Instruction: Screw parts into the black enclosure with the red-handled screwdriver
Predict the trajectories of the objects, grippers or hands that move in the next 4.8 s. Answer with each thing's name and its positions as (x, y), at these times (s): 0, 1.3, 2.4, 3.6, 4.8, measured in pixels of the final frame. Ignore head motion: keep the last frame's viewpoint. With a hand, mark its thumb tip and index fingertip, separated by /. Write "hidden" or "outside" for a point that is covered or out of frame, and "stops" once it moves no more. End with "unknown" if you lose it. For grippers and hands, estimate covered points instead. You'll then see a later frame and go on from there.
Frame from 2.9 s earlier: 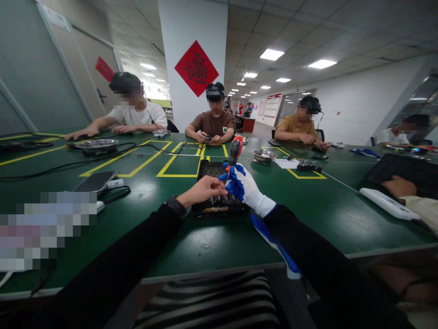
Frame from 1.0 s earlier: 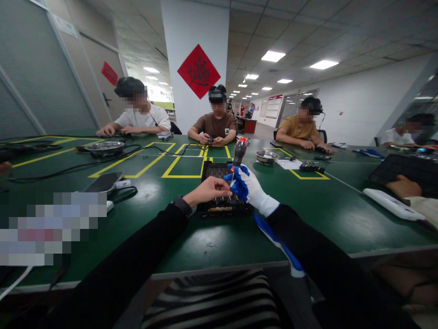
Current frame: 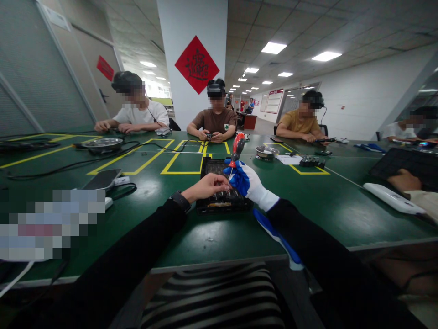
red-handled screwdriver: (235, 157) (251, 162) (253, 165) (251, 164) hidden
left hand: (231, 189)/(229, 191) (221, 168)/(227, 170) (219, 177)/(216, 176) (217, 175)/(215, 178) (225, 180)/(226, 180)
right hand: (237, 162)/(232, 164) (243, 166)/(245, 163) (249, 162)/(248, 163) (246, 163)/(246, 163) (230, 178)/(227, 179)

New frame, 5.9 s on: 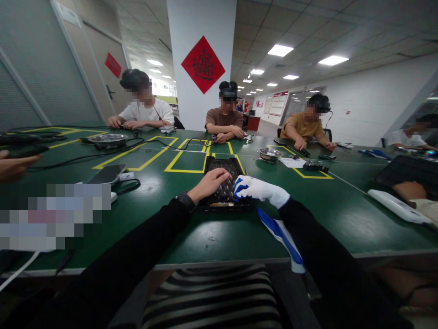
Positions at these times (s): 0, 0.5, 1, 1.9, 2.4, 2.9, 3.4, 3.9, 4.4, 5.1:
red-handled screwdriver: hidden (250, 178) (250, 178) (250, 178) (250, 178) (250, 178) (250, 178) (250, 178) (253, 184) (272, 156)
right hand: (238, 195)/(237, 195) (235, 199)/(234, 198) (236, 199)/(235, 200) (234, 200)/(234, 197) (233, 200)/(235, 198) (232, 201)/(235, 198) (236, 190)/(236, 192) (267, 161)/(259, 162) (255, 184)/(249, 182) (276, 153)/(264, 153)

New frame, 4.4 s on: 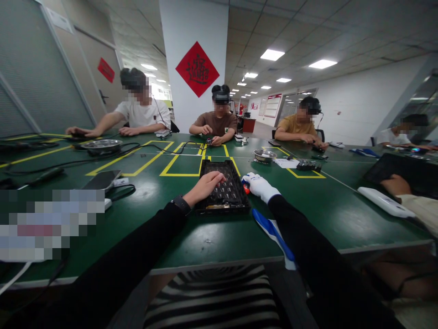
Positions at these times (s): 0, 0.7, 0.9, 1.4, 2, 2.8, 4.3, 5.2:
red-handled screwdriver: (246, 186) (259, 160) (248, 168) (244, 158) (238, 162) (238, 138) (243, 152) (241, 156)
left hand: (223, 174)/(226, 182) (224, 184)/(226, 181) (228, 181)/(225, 182) (232, 192)/(231, 193) (231, 195)/(229, 197) (230, 188)/(228, 192) (232, 193)/(230, 195) (231, 192)/(229, 195)
right hand: (250, 186)/(244, 183) (268, 155)/(257, 156) (253, 159)/(244, 164) (242, 162)/(240, 163) (236, 166)/(234, 168) (241, 160)/(233, 162) (239, 164)/(235, 165) (235, 167)/(236, 167)

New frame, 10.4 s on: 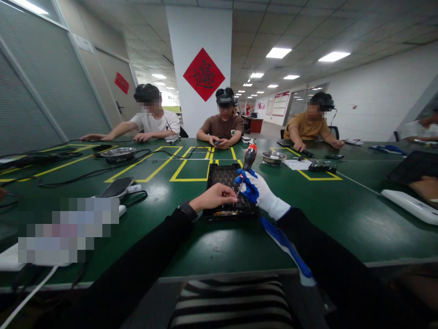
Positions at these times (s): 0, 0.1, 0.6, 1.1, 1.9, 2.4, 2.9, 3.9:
left hand: (237, 202)/(237, 202) (237, 201)/(236, 202) (237, 202)/(237, 203) (238, 201)/(236, 203) (238, 200)/(238, 201) (237, 201)/(238, 201) (237, 200)/(238, 201) (231, 182)/(232, 170)
right hand: (244, 172)/(241, 171) (246, 170)/(239, 171) (243, 174)/(243, 171) (245, 172)/(239, 171) (245, 172)/(244, 172) (244, 173)/(239, 172) (246, 171)/(240, 172) (249, 173)/(251, 164)

